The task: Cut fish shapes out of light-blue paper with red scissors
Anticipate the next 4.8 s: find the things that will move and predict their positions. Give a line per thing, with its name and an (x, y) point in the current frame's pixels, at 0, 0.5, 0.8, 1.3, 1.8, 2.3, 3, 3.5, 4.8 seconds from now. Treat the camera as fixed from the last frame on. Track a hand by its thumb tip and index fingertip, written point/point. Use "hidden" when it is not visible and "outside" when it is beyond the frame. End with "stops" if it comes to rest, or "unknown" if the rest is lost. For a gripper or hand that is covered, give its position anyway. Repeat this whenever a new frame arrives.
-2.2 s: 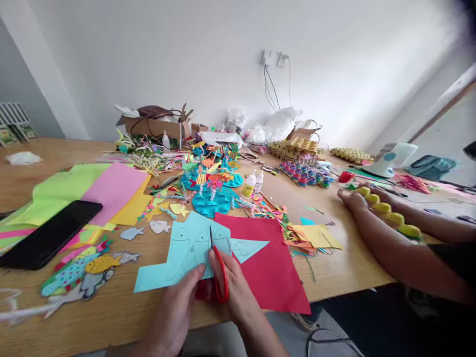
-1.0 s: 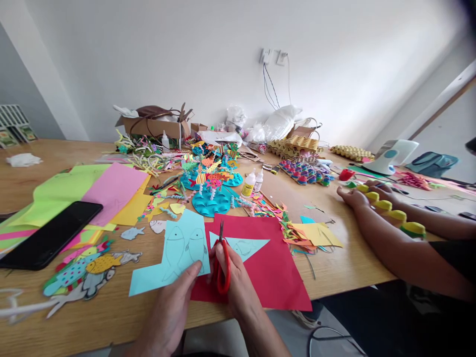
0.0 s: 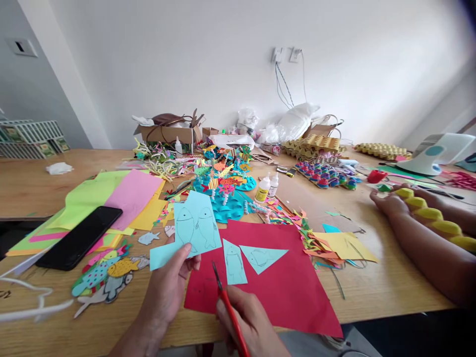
red scissors: (227, 303) (225, 299) (223, 294) (222, 294) (223, 294) (225, 291) (224, 303) (225, 304) (231, 303)
L-shaped light-blue paper with fish drawing: (184, 234) (194, 236) (194, 236) (194, 241) (197, 243) (199, 245) (191, 258) (187, 263) (189, 266)
pointed light-blue paper piece with fish drawing: (207, 223) (215, 226) (215, 225) (216, 231) (218, 232) (221, 236) (212, 243) (211, 244) (212, 247)
left hand: (196, 243)/(191, 231) (206, 243)/(202, 228) (207, 245)/(200, 227) (207, 250)/(203, 237) (209, 252)/(205, 242) (212, 255)/(206, 240) (194, 249)/(202, 244) (203, 257)/(210, 253) (204, 261)/(211, 262)
right hand: (218, 298)/(228, 322) (214, 285)/(224, 307) (213, 279)/(222, 305) (210, 277)/(219, 304) (212, 276)/(218, 304) (213, 276)/(218, 302) (214, 287)/(226, 313) (211, 291)/(222, 317) (214, 288)/(229, 322)

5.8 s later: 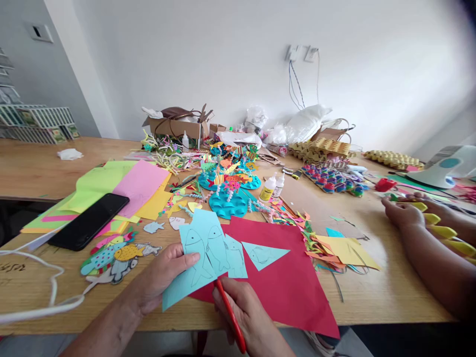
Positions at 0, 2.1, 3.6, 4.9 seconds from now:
red scissors: (225, 298) hidden (233, 296) (234, 292)
L-shaped light-blue paper with fish drawing: (192, 260) (197, 273) (196, 280) (200, 293)
pointed light-blue paper piece with fish drawing: (215, 243) (217, 248) (218, 250) (223, 255)
left hand: (207, 256)/(213, 254) (210, 254)/(214, 258) (210, 260)/(206, 267) (219, 273)/(225, 270)

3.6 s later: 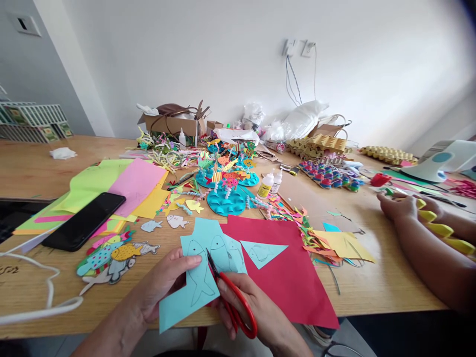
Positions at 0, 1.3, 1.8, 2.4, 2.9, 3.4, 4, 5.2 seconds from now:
red scissors: (232, 293) (233, 289) (233, 281) (252, 249) (251, 240) (242, 241) (247, 257) (237, 250)
L-shaped light-blue paper with fish drawing: (194, 278) (199, 291) (201, 293) (206, 253) (225, 249) (221, 252) (202, 261) (216, 258)
pointed light-blue paper piece with fish drawing: (216, 247) (224, 251) (228, 249) (219, 271) stops
left hand: (209, 257)/(205, 264) (218, 270)/(224, 267) (218, 271)/(226, 268) (217, 239)/(213, 247) (238, 235)/(231, 241) (228, 243)/(232, 243) (205, 256)/(214, 248) (212, 255)/(214, 243)
right hand: (216, 276)/(217, 312) (217, 276)/(233, 302) (216, 273)/(234, 292) (240, 238)/(243, 257) (235, 247)/(241, 244) (233, 251)/(236, 246) (238, 268)/(237, 260) (223, 262)/(229, 251)

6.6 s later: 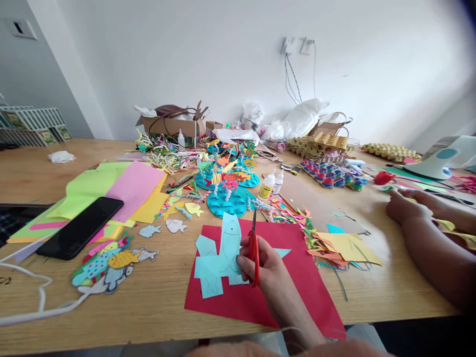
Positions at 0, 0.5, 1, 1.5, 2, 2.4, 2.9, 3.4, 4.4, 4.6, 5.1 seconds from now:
red scissors: (254, 248) (252, 251) (266, 248) (236, 258) (243, 252) (258, 242) (237, 269) (229, 298) (231, 298) stops
L-shaped light-blue paper with fish drawing: (227, 253) (225, 255) (237, 248) (204, 260) (208, 250) (224, 229) (198, 231) (194, 228) (201, 232) stops
right hand: (236, 256)/(240, 248) (233, 257)/(239, 250) (243, 250)/(250, 242) (223, 272)/(227, 259) (220, 260)/(230, 249) (240, 241)/(244, 235) (223, 260)/(231, 275) (218, 288)/(228, 311) (220, 285)/(236, 313) stops

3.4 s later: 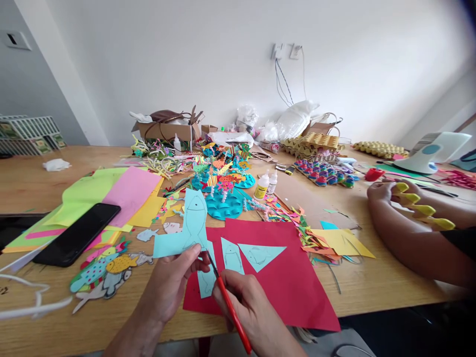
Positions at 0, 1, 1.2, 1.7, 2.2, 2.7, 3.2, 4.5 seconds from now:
L-shaped light-blue paper with fish drawing: (190, 229) (196, 232) (197, 233) (199, 234) (202, 235) (202, 237) (205, 238) (208, 241)
left hand: (205, 245)/(203, 247) (212, 248)/(213, 257) (212, 248)/(213, 258) (209, 249)/(209, 251) (213, 250)/(214, 257) (214, 252)/(213, 260) (216, 253)/(218, 263) (213, 250)/(213, 248)
right hand: (215, 286)/(224, 307) (216, 282)/(233, 309) (217, 285)/(234, 309) (215, 284)/(232, 311) (219, 286)/(234, 313) (218, 285)/(231, 312) (217, 286)/(232, 312) (219, 285)/(233, 307)

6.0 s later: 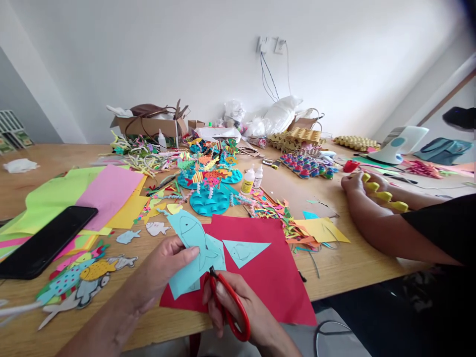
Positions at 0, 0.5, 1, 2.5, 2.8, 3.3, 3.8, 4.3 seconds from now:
L-shaped light-blue paper with fish drawing: (192, 252) (197, 253) (194, 252) (195, 259) (195, 260) (193, 260) (195, 263) (195, 264)
left hand: (208, 249)/(210, 251) (212, 249)/(208, 263) (211, 244)/(203, 259) (212, 249)/(202, 267) (211, 250)/(203, 266) (208, 247)/(200, 264) (209, 249)/(202, 266) (209, 249)/(204, 267)
right hand: (215, 281)/(205, 306) (217, 276)/(209, 304) (214, 278)/(206, 305) (212, 279)/(214, 307) stops

